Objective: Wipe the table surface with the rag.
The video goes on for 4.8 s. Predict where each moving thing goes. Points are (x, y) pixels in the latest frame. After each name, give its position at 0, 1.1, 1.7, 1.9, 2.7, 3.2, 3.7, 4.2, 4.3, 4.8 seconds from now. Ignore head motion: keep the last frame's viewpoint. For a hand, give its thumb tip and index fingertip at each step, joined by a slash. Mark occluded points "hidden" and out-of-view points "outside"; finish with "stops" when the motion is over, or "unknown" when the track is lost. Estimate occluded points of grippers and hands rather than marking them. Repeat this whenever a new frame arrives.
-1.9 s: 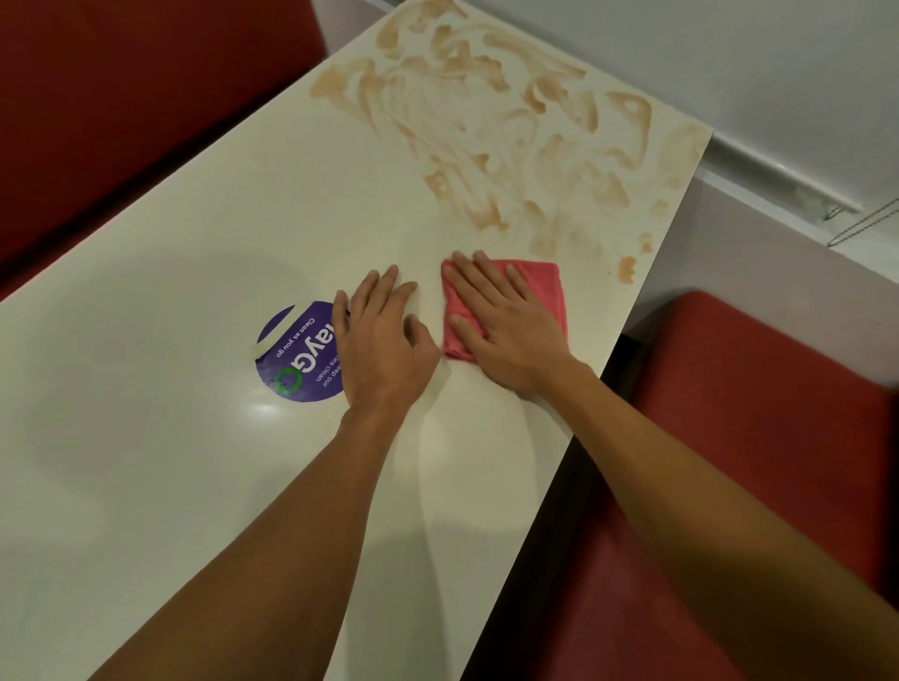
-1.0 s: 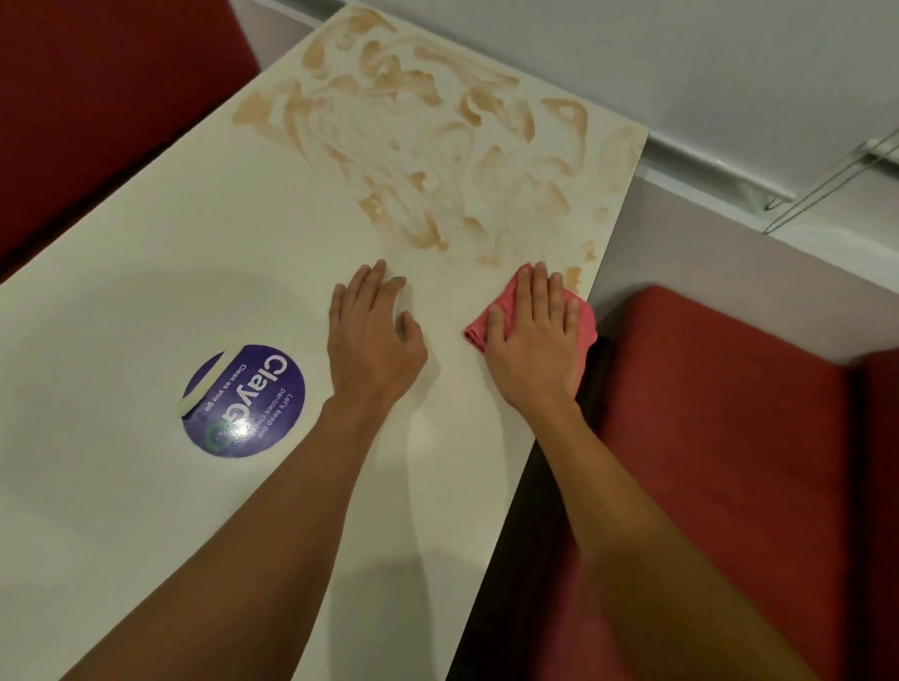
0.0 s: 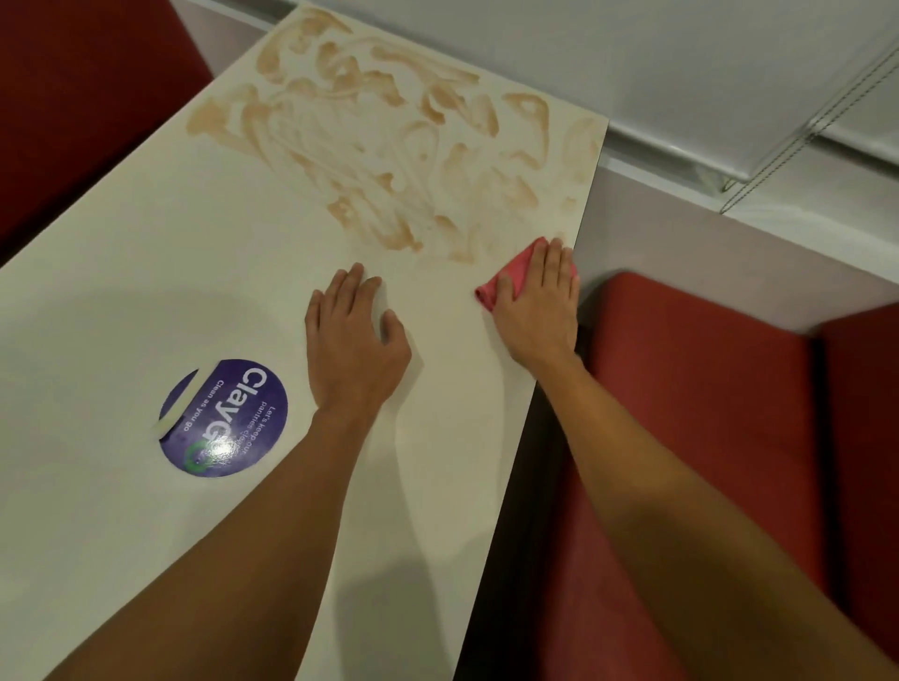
pink folded rag: (531, 286) (537, 265) (523, 301) (529, 292) (534, 266) (523, 274) (503, 315) (510, 306) (503, 295) (473, 308)
right hand: (510, 274)/(552, 247) (518, 252)/(560, 228) (500, 293)/(534, 256) (508, 281)/(543, 247) (515, 255)/(548, 224) (483, 256)/(513, 221) (457, 312)/(470, 261) (467, 299)/(481, 253) (455, 278)/(476, 236) (427, 311)/(425, 262)

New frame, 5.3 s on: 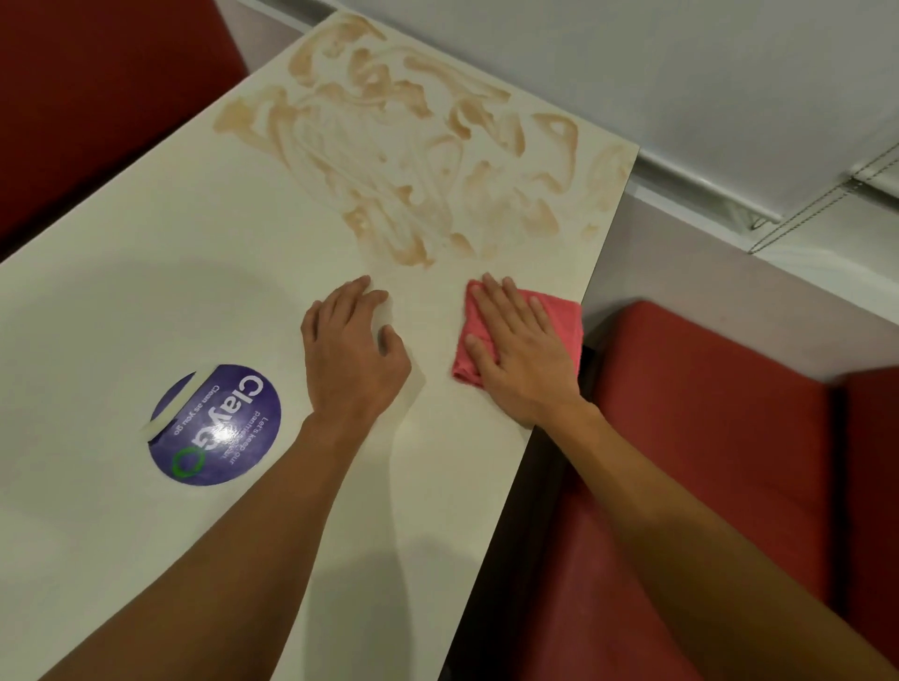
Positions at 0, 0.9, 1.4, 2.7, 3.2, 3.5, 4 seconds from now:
pink folded rag: (518, 337) (549, 300) (536, 280) (497, 290) (508, 302) (485, 314) (499, 309)
left hand: (381, 333)/(379, 297) (389, 307)/(377, 275) (388, 306)/(375, 273) (384, 309)/(373, 275) (379, 311)/(371, 275) (377, 311)/(371, 276) (368, 313)/(366, 278)
right hand: (474, 332)/(483, 282) (509, 288)/(529, 247) (498, 253)/(530, 222) (452, 277)/(467, 235) (464, 292)/(475, 247) (439, 316)/(442, 267) (454, 298)/(465, 252)

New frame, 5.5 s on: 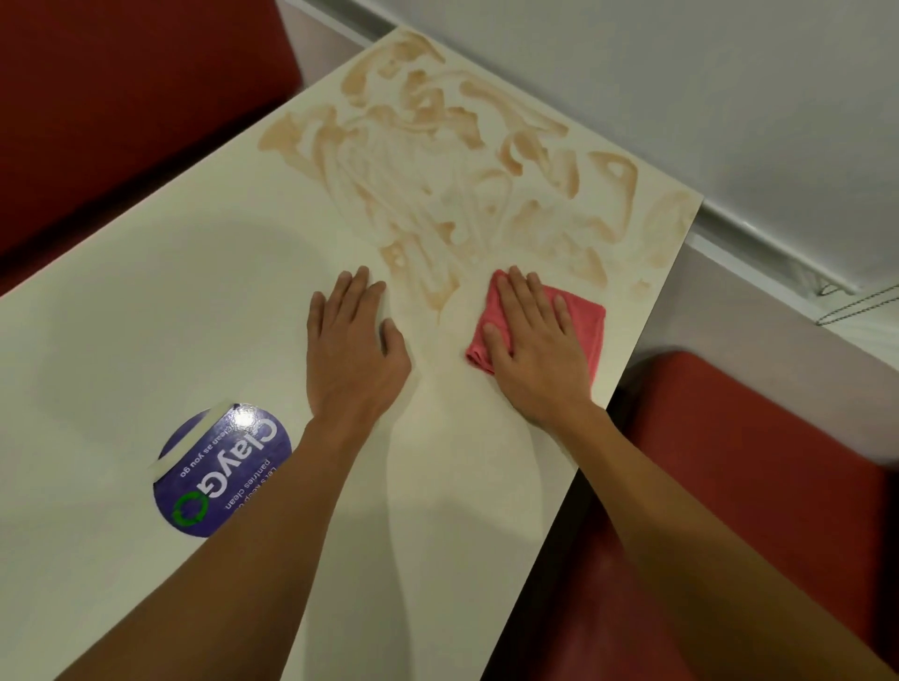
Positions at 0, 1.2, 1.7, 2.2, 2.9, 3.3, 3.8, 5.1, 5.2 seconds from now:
pink folded rag: (538, 331) (513, 318) (523, 303) (495, 300) (501, 354) (417, 413) (349, 506) (369, 345) (367, 342)
left hand: (382, 323)/(374, 282) (380, 322)/(374, 282) (380, 322)/(372, 281) (371, 330)/(373, 290) (330, 328)/(356, 302) (221, 353)/(242, 319) (205, 392)/(217, 354) (417, 293)/(363, 250) (416, 295)/(361, 252)
right hand: (493, 323)/(509, 275) (470, 308)/(476, 263) (482, 288)/(496, 247) (447, 277)/(469, 237) (455, 337)/(480, 289) (361, 403)/(388, 340) (282, 508)/(311, 430) (497, 311)/(497, 278) (498, 309)/(499, 279)

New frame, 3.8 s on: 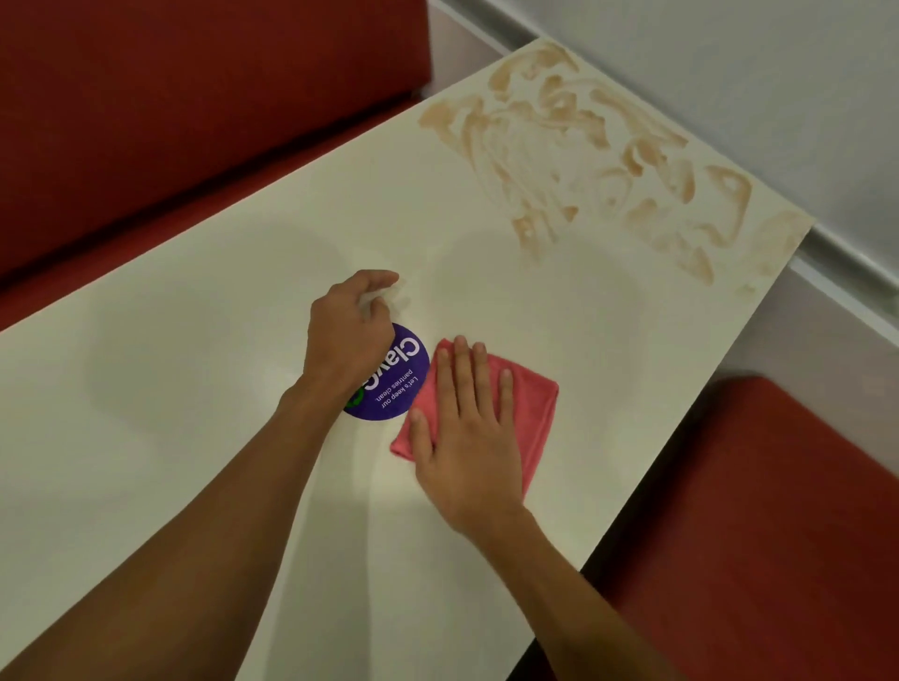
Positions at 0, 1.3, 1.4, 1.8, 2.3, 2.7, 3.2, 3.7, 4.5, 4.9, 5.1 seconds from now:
pink folded rag: (478, 417) (496, 298) (495, 295) (487, 312) (483, 312) (489, 307) (484, 287) (498, 270) (494, 275) (496, 271) (514, 241)
left hand: (379, 302)/(392, 275) (546, 259)/(503, 217) (545, 260)/(501, 218) (527, 301)/(500, 256) (522, 302)/(500, 256) (531, 303)/(514, 254) (526, 280)/(508, 235) (543, 259)/(521, 215) (536, 270)/(520, 226) (535, 267)/(524, 224) (560, 229)/(539, 190)
right hand: (424, 407)/(455, 350) (613, 287)/(615, 259) (614, 284)/(616, 260) (621, 286)/(625, 259) (614, 284)/(621, 251) (615, 284)/(625, 251) stops

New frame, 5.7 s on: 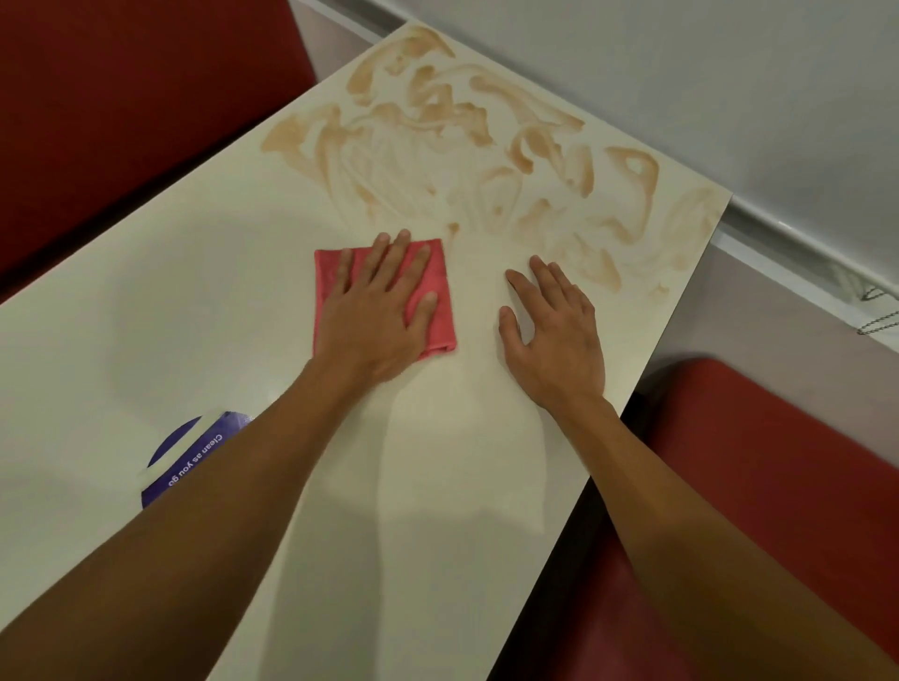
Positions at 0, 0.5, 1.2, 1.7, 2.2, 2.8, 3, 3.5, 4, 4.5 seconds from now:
pink folded rag: (384, 300) (366, 288) (400, 304) (370, 322) (303, 276) (301, 278) (311, 244) (335, 247) (334, 268) (311, 253)
left hand: (429, 293)/(419, 244) (406, 275)/(397, 229) (448, 299)/(449, 253) (421, 316)/(411, 264) (350, 255)/(325, 210) (351, 266)/(333, 217) (359, 219)/(334, 178) (383, 232)/(371, 189) (382, 262)/(380, 215) (355, 244)/(353, 199)
right hand: (511, 307)/(518, 269) (510, 307)/(518, 268) (509, 309)/(518, 269) (509, 310)/(518, 269) (450, 278)/(456, 234) stops

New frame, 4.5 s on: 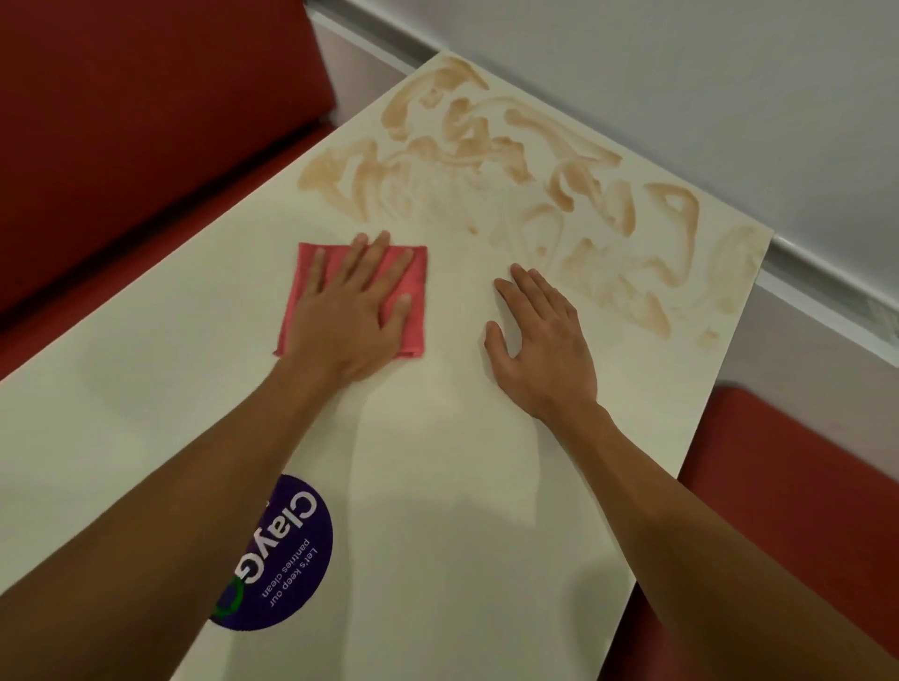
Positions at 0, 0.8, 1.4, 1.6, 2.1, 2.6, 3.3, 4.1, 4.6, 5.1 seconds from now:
pink folded rag: (355, 300) (390, 303) (294, 301) (316, 266) (320, 268) (323, 281) (318, 245) (294, 259) (288, 233) (310, 226)
left hand: (403, 293)/(398, 244) (441, 300)/(439, 253) (341, 284)/(316, 237) (366, 243)/(340, 202) (370, 255)/(346, 209) (369, 269)/(348, 221) (368, 224)/(342, 185) (340, 240)/(313, 199) (335, 209)/(301, 172) (360, 207)/(331, 168)
right hand: (496, 322)/(507, 278) (495, 322)/(508, 278) (468, 305)/(475, 263) stops

